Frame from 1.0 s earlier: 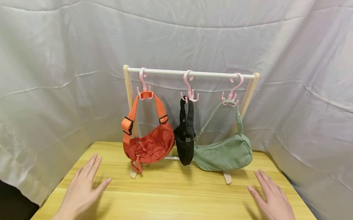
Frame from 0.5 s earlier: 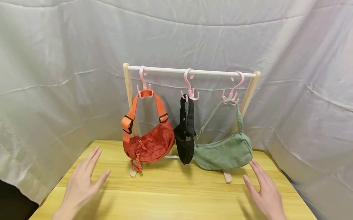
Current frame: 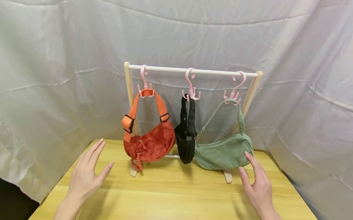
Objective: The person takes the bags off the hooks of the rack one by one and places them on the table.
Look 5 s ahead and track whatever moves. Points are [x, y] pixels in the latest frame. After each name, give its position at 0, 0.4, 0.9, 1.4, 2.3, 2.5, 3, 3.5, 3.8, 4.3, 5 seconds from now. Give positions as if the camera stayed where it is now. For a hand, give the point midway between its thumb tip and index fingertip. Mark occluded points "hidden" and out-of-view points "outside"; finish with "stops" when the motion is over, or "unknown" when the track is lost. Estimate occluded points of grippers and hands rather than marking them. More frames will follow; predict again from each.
left hand: [111, 152] [112, 146] [117, 138] [123, 128] [122, 107] [123, 102] [131, 93] [135, 85] [137, 80] [138, 74] [145, 70]
right hand: [244, 161] [235, 155] [223, 148] [212, 141] [199, 127] [196, 124] [188, 118] [175, 112] [168, 108] [166, 103] [160, 96]

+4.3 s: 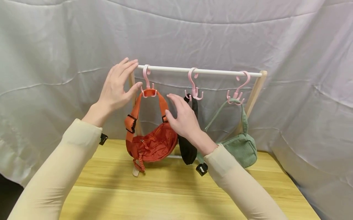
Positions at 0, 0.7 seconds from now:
left hand: [140, 73] [147, 70]
right hand: [168, 103] [162, 96]

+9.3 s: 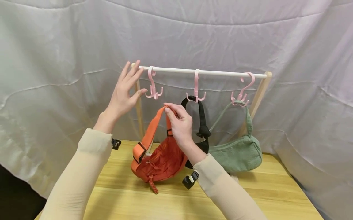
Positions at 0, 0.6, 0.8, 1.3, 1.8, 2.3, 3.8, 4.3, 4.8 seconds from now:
orange-red waist bag: [162, 162] [162, 164] [163, 164] [162, 165] [164, 166] [165, 167] [161, 172] [158, 174] [156, 178]
left hand: [145, 80] [139, 99] [137, 107] [137, 127] [143, 146] [147, 159] [140, 160] [137, 162] [134, 162]
right hand: [166, 106] [167, 107] [167, 108] [168, 109] [172, 111] [173, 112] [180, 118] [183, 121] [184, 127]

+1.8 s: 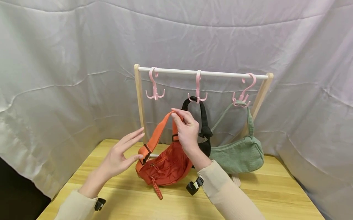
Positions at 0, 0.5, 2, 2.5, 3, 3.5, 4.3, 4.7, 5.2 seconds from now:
orange-red waist bag: [166, 166] [167, 167] [163, 172] [159, 174] [157, 177] [156, 177] [153, 175] [151, 175] [148, 174]
left hand: [145, 146] [149, 159] [142, 160] [139, 162] [136, 162] [135, 155] [137, 145] [138, 145] [134, 144]
right hand: [173, 111] [175, 112] [181, 118] [185, 121] [186, 127] [185, 141] [185, 157] [185, 162] [183, 167]

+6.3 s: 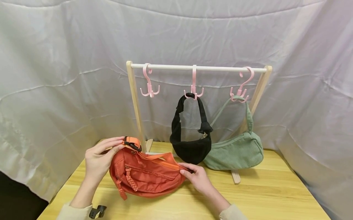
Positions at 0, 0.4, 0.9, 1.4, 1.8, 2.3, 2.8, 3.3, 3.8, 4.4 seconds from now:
orange-red waist bag: [145, 175] [144, 176] [141, 180] [136, 184] [132, 187] [126, 191] [117, 191] [109, 189] [103, 188] [102, 190]
left hand: [123, 144] [118, 145] [112, 151] [107, 156] [105, 159] [101, 163] [93, 163] [88, 161] [85, 162] [84, 166]
right hand: [180, 168] [181, 167] [176, 168] [170, 168] [166, 169] [159, 172] [151, 174] [143, 175] [138, 175] [137, 177]

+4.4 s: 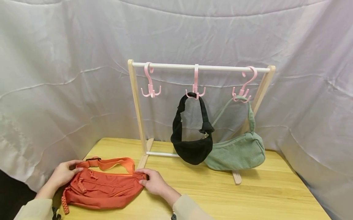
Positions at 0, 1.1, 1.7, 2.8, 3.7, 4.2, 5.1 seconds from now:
left hand: [85, 165] [87, 163] [100, 164] [130, 166] [155, 155] [166, 145] [180, 125]
right hand: [137, 177] [141, 174] [150, 171] [172, 170] [187, 163] [195, 154] [209, 130]

